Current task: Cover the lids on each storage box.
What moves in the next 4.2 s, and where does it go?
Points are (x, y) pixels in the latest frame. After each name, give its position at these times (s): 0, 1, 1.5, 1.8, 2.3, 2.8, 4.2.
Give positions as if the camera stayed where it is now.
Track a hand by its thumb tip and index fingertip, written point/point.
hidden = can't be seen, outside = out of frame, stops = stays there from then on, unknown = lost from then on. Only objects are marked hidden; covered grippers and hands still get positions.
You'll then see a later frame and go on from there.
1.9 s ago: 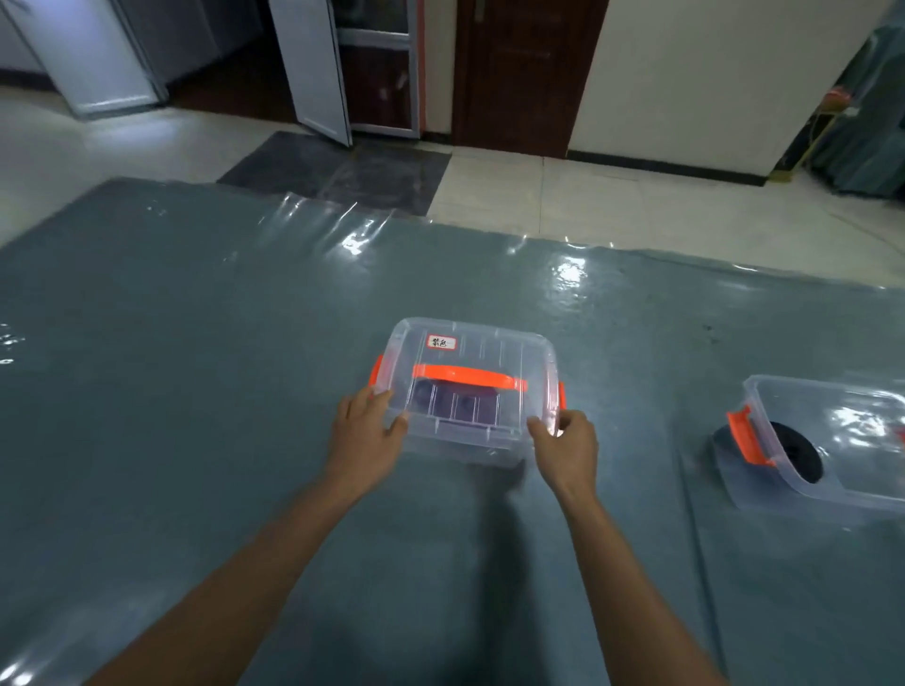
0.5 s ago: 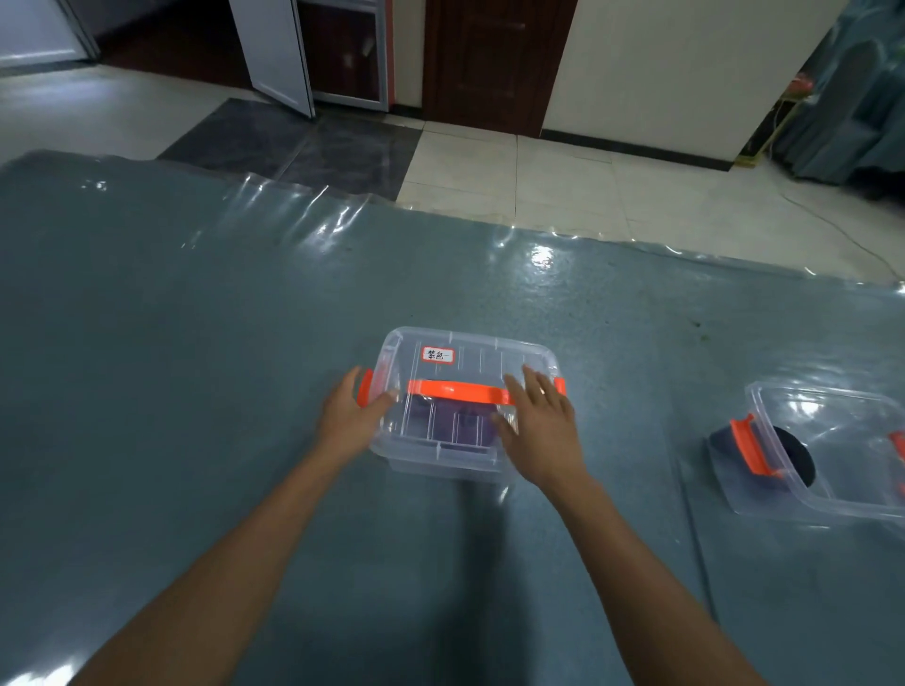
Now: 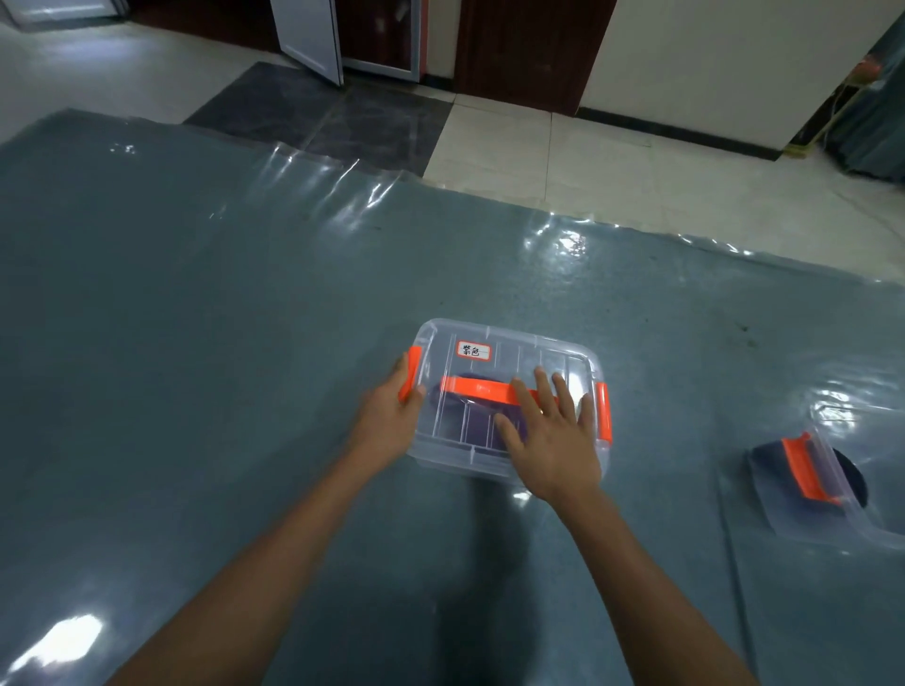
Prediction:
left hand: (416, 388)/(406, 350) (687, 569)/(672, 515) outside outside outside outside outside/(849, 504)
right hand: (504, 415)/(518, 379) (789, 603)/(769, 564) outside outside outside outside outside

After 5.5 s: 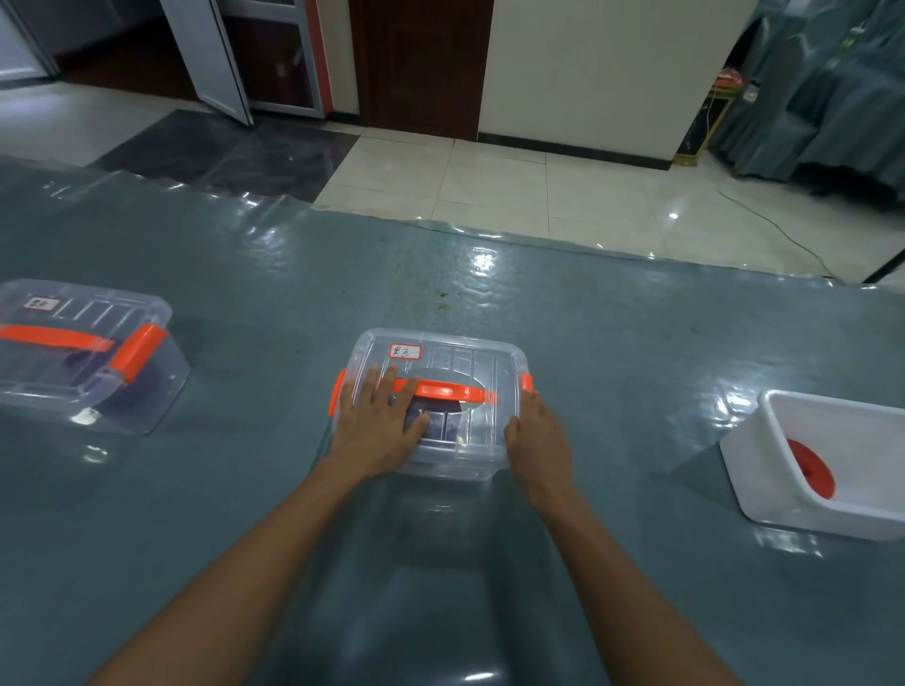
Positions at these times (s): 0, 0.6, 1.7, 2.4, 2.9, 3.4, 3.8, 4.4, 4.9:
blue lid with orange handle: outside outside outside outside outside outside outside outside (858, 457)
left hand: (423, 413)/(412, 377) (368, 397)/(350, 365) (613, 524)/(612, 485) outside outside outside outside outside (836, 476)/(793, 442)
right hand: (519, 422)/(526, 386) (433, 414)/(445, 378) (658, 562)/(655, 517) outside outside outside outside outside outside

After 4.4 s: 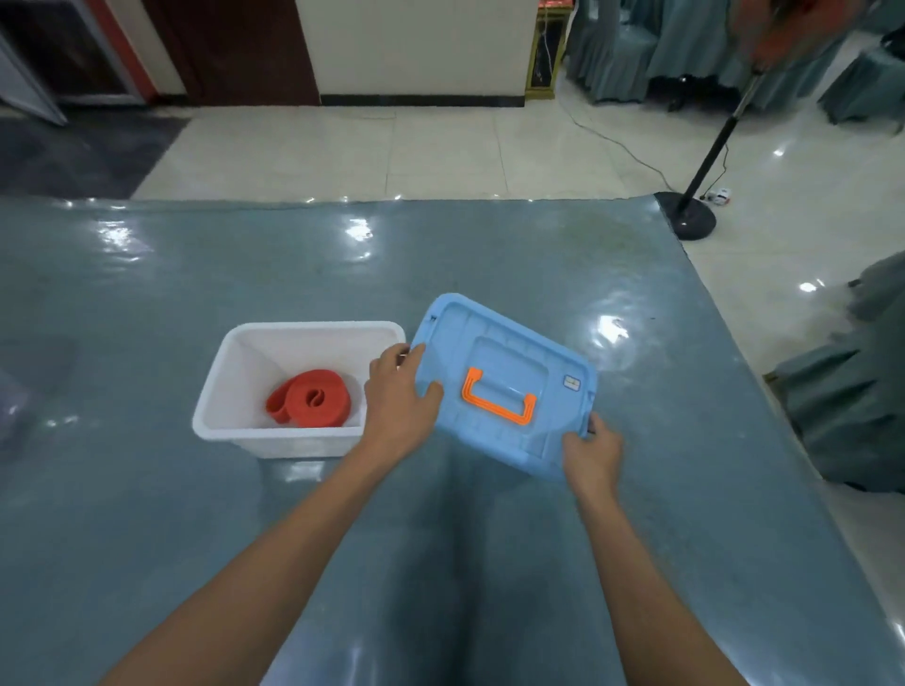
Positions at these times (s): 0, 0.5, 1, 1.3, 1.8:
blue lid with orange handle: (503, 385) (316, 377) stops
left hand: (432, 387)/(418, 351) (241, 402)/(220, 375) (277, 405)/(277, 366) stops
right hand: (573, 447)/(566, 425) (382, 400)/(394, 381) (328, 402)/(345, 359) (334, 405)/(345, 366) (328, 401)/(340, 367)

